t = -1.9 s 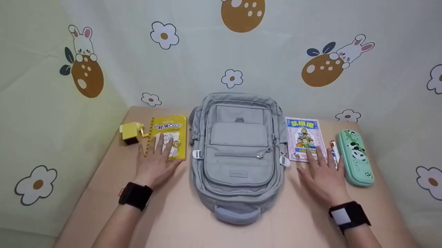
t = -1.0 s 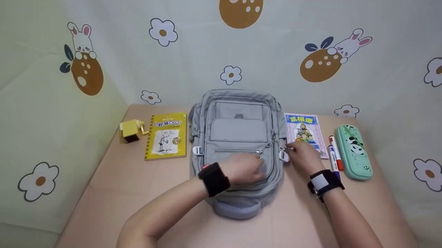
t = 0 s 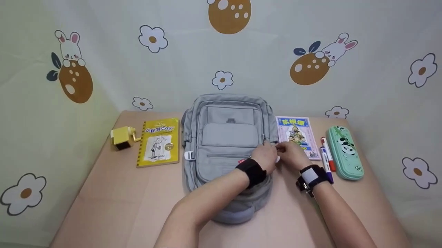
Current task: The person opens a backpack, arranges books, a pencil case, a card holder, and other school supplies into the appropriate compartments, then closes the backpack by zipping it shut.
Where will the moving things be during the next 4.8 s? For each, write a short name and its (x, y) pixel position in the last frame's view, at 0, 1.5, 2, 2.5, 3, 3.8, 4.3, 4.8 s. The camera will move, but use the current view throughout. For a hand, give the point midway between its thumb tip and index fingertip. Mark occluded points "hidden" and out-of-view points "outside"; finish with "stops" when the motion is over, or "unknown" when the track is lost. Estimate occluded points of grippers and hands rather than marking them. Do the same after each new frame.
left hand: (270, 156) (262, 157) (262, 157) (265, 180) (259, 182) (259, 183) (253, 195) (245, 195)
right hand: (273, 153) (276, 159) (277, 167) (279, 164) (281, 167) (279, 181) stops

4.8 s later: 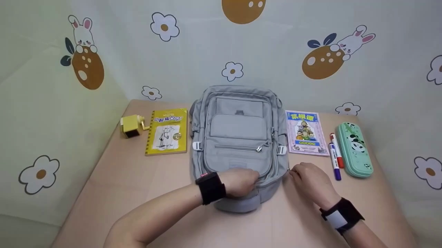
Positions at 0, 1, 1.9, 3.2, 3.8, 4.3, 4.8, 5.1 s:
left hand: (251, 187) (247, 190) (222, 189) (210, 189) (210, 185) (212, 182) (213, 182) (211, 185)
right hand: (289, 176) (283, 188) (282, 192) (269, 201) (266, 201) (258, 203) (239, 201) (242, 202)

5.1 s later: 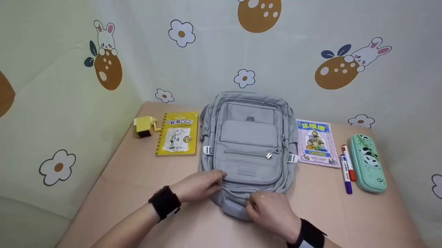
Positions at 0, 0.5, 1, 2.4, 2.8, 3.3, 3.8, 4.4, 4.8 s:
left hand: (219, 189) (208, 187) (213, 180) (227, 199) (225, 197) (199, 186) (200, 185) (199, 186) (196, 177)
right hand: (249, 209) (248, 209) (240, 208) (271, 197) (271, 198) (271, 197) (258, 201) (245, 205) (246, 208)

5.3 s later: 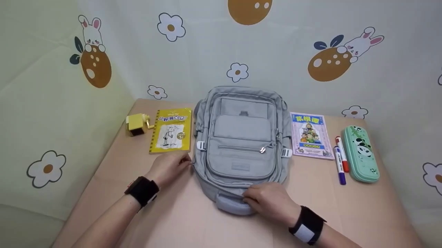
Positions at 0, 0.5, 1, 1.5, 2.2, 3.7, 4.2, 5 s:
left hand: (188, 165) (189, 166) (188, 165) (188, 150) (189, 140) (205, 184) (210, 169) (208, 134)
right hand: (240, 201) (221, 194) (218, 193) (218, 196) (219, 198) (249, 197) (255, 193) (279, 148)

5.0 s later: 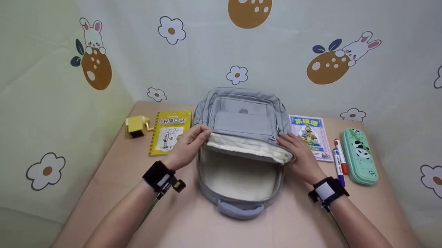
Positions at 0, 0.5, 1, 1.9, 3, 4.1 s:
left hand: (208, 136) (207, 130) (213, 131) (214, 117) stops
right hand: (278, 151) (278, 140) (276, 130) (274, 122) (307, 127) (312, 143)

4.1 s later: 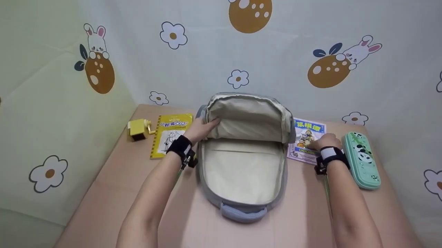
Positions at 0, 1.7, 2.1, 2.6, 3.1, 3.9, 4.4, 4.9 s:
pink illustrated book: (307, 141) (308, 137) (314, 133) (333, 129) (304, 143) (251, 179) (250, 168) (245, 153)
right hand: (314, 146) (322, 139) (327, 133) (351, 129) (323, 141) (260, 172) (258, 166) (254, 153)

